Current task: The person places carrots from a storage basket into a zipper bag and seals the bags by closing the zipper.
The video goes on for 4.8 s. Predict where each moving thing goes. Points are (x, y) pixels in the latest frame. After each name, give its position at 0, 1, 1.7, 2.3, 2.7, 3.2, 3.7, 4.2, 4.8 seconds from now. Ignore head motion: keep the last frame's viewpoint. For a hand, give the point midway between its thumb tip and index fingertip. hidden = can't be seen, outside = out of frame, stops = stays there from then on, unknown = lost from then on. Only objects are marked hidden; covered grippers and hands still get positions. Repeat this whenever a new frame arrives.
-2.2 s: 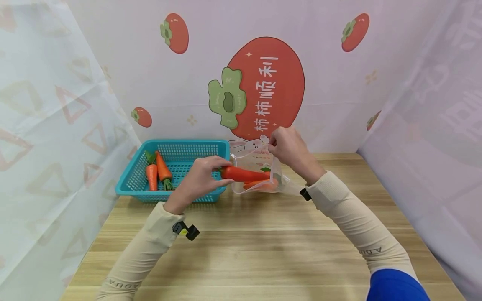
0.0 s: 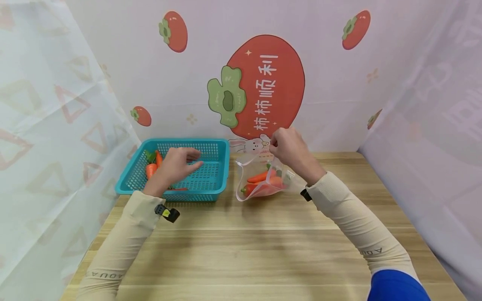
large carrot with dark green stem: (160, 161) (160, 161) hidden hidden (164, 161) (166, 154) (170, 149) (176, 143) (185, 151)
left hand: (202, 160) (168, 164) (164, 167) (165, 170) (166, 172) (165, 167) (164, 164) (166, 162) (174, 165)

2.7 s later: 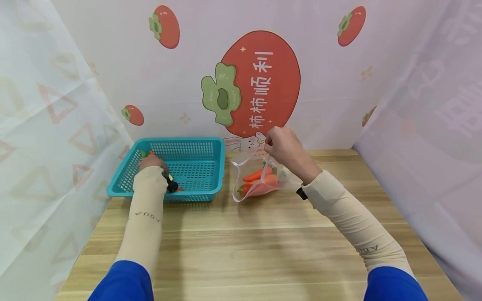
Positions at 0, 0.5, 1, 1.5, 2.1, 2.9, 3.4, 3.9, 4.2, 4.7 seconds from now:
large carrot with dark green stem: (157, 163) (158, 155) (162, 149) (168, 143) (178, 151) (204, 165) (224, 173) (237, 176) (244, 178) (253, 177)
left hand: (159, 172) (158, 167) (157, 165) (160, 162) (168, 166) (192, 179) (210, 184) (224, 185) (231, 187) (241, 185)

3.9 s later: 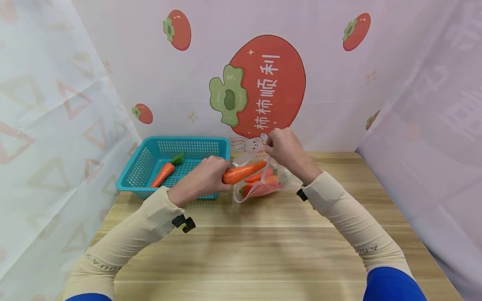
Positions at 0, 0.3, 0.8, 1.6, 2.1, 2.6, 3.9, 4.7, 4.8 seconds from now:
large carrot with dark green stem: (243, 172) (250, 175) (258, 174) (274, 175) (290, 186) stops
left hand: (230, 182) (237, 184) (247, 182) (260, 183) (255, 176) (220, 166) (153, 181) (144, 188) (145, 187)

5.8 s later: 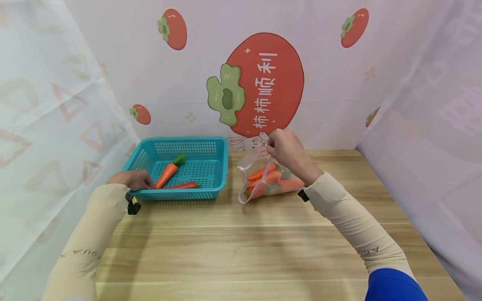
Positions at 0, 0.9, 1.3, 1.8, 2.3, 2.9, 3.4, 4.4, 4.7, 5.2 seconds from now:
red chili pepper: (177, 186) (177, 170) (185, 166) (198, 163) (217, 162) (234, 163) (248, 163) (258, 169) (260, 171) (263, 172)
left hand: (146, 191) (151, 173) (155, 169) (168, 166) (186, 163) (208, 161) (224, 164) (248, 170) (250, 174) (254, 173)
right hand: (268, 149) (271, 147) (273, 145) (275, 139) stops

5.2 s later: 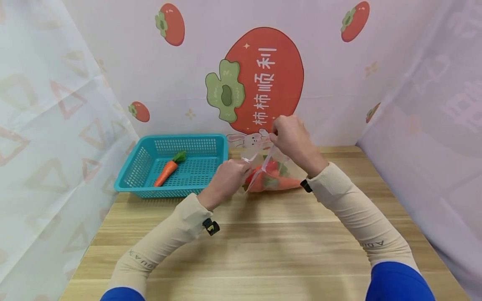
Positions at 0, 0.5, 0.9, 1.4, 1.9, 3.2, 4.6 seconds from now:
small carrot with light green leaves: (166, 172) (166, 172) (166, 172) (166, 172) (167, 171) (167, 165) (191, 160)
left hand: (254, 170) (224, 165) (188, 163) (161, 169) (155, 181) (154, 177) (179, 172)

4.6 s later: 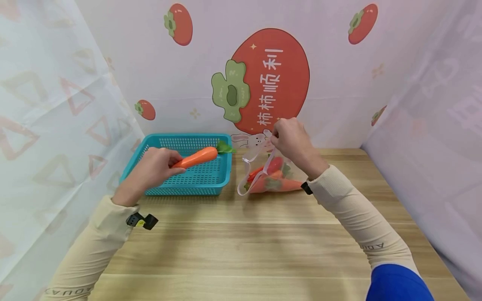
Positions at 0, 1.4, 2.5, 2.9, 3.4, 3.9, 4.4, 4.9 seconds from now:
small carrot with light green leaves: (197, 158) (234, 164) (244, 160) (247, 159) (247, 157) (255, 162) (259, 165) (273, 167)
left hand: (183, 170) (221, 171) (232, 166) (234, 164) (234, 161) (246, 166) (255, 170) (252, 165)

